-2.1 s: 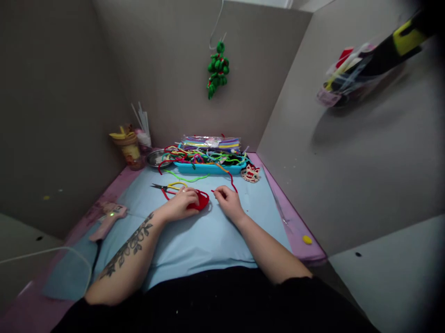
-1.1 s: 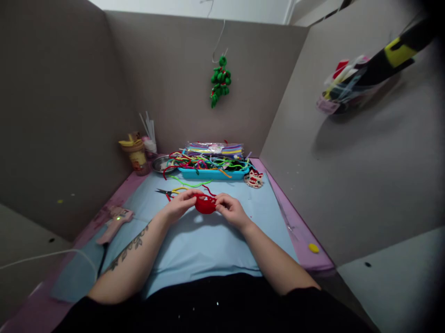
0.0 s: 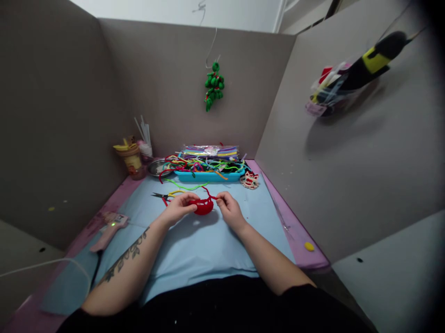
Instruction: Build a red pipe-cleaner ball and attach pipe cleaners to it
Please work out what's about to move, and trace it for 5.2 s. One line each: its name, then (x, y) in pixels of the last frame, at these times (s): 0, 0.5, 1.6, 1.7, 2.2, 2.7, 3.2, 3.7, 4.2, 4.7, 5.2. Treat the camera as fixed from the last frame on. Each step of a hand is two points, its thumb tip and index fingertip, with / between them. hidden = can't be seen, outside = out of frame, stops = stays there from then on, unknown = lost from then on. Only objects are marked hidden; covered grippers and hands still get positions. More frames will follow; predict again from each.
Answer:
red woven pipe-cleaner ball: (203, 206) (202, 205) (214, 201) (214, 204) (205, 208) (207, 212) (205, 208) stops
long red pipe cleaner: (209, 195) (208, 195) (202, 213) (202, 213) (204, 205) (205, 197) (223, 190) (218, 191) (221, 190) (219, 189) (214, 187)
left hand: (199, 207)/(197, 200) (198, 204)/(198, 196) (200, 208)/(205, 201) (202, 208)/(204, 206) (195, 202)/(196, 204) (207, 214)/(208, 206) (207, 213)/(208, 207) (207, 212)/(204, 208) (207, 214)/(205, 210) (209, 214)/(202, 210) (204, 202)/(202, 202)
right hand: (217, 199)/(216, 201) (217, 199)/(216, 200) (226, 195)/(227, 198) (225, 196)/(226, 198) (220, 201)/(220, 202) (212, 207)/(213, 210) (210, 206)/(208, 208) (210, 207)/(206, 207) (211, 207)/(206, 209) (210, 205)/(205, 206) (206, 206)/(203, 200)

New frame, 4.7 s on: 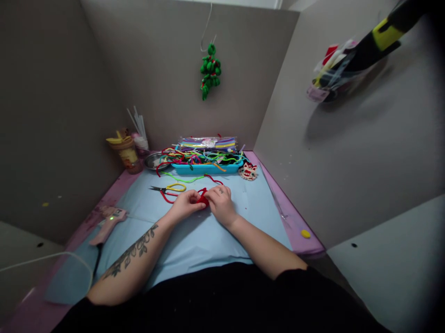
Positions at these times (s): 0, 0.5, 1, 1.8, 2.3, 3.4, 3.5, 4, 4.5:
red woven pipe-cleaner ball: (202, 199) (201, 199) (205, 203) (204, 205) (205, 205) (203, 203) (203, 195) (201, 189) (202, 187)
long red pipe cleaner: (216, 181) (211, 179) (210, 177) (203, 180) (206, 180) (203, 178) (196, 175) (188, 175) (174, 207)
left hand: (207, 206)/(200, 202) (202, 194)/(200, 195) (206, 198)/(203, 200) (206, 199)/(199, 194) (206, 199)/(199, 194) (202, 194)/(202, 191) (199, 191)/(199, 188) (200, 190)/(198, 189) (203, 200)/(204, 196)
right hand: (208, 197)/(203, 198) (203, 198)/(200, 192) (205, 190)/(207, 194) (204, 192)/(203, 196) (205, 194)/(203, 197) (205, 192)/(202, 191) (206, 191)/(204, 185) (207, 193)/(203, 185) (200, 196)/(199, 195)

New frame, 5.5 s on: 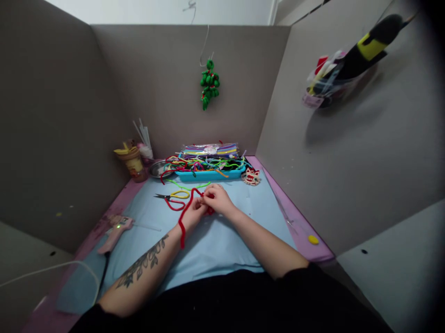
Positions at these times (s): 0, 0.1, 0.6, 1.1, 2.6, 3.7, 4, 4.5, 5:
red woven pipe-cleaner ball: (209, 206) (208, 208) (203, 195) (194, 188) (197, 194) (199, 189) stops
long red pipe cleaner: (183, 213) (170, 206) (221, 236) (224, 230) (214, 241) (213, 240) (212, 239) stops

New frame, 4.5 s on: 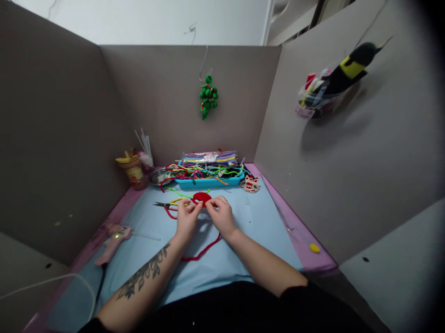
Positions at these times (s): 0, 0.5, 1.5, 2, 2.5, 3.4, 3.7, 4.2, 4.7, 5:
long red pipe cleaner: (210, 246) (210, 248) (210, 249) (210, 247) (205, 236) (206, 229) (205, 226) (206, 222) stops
left hand: (201, 203)/(190, 202) (202, 205)/(190, 203) (202, 205)/(192, 201) (202, 204)/(195, 203) (196, 200)/(189, 200) (196, 199)/(190, 199) (200, 202)/(195, 198) (199, 201)/(197, 198) stops

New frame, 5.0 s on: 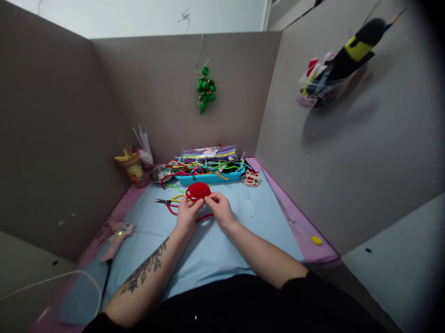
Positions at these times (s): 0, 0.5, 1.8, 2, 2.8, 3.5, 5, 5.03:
red woven pipe-cleaner ball: (198, 192) (196, 193) (201, 194) (192, 190) (186, 188) (191, 190) (187, 191) (187, 191)
long red pipe cleaner: (205, 216) (205, 218) (199, 214) (197, 210) (203, 193) (205, 196) (203, 203) (203, 203)
left hand: (204, 200)/(198, 192) (202, 200)/(196, 193) (201, 200)/(199, 203) (191, 194)/(190, 197) (184, 191)/(181, 194) (189, 193)/(185, 194) stops
right hand: (206, 197)/(208, 200) (205, 198)/(209, 197) (211, 194)/(214, 189) (204, 202)/(205, 201) (207, 196)/(209, 197) (205, 196)/(208, 197) (199, 204)/(204, 205) (199, 204)/(205, 205)

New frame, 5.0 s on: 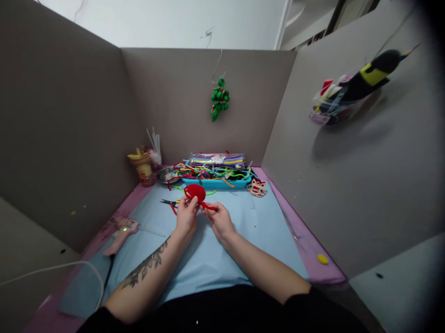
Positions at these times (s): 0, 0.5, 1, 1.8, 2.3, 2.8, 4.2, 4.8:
red woven pipe-cleaner ball: (195, 193) (191, 194) (198, 192) (193, 192) (196, 195) (202, 196) (215, 208) (221, 213)
long red pipe cleaner: (209, 207) (210, 206) (216, 204) (219, 205) (222, 202) (220, 206) (223, 225) (238, 194)
left hand: (198, 197)/(193, 196) (197, 196)/(191, 196) (200, 198)/(194, 192) (200, 199)/(195, 197) (203, 200)/(198, 193) (203, 200)/(198, 194) (214, 208)/(214, 205) (219, 221)/(220, 215)
right hand: (205, 208)/(210, 209) (200, 213)/(204, 211) (206, 208)/(211, 208) (206, 209)/(209, 207) (209, 208)/(211, 205) (205, 208)/(209, 206) (220, 197)/(215, 198) (253, 180)/(250, 182)

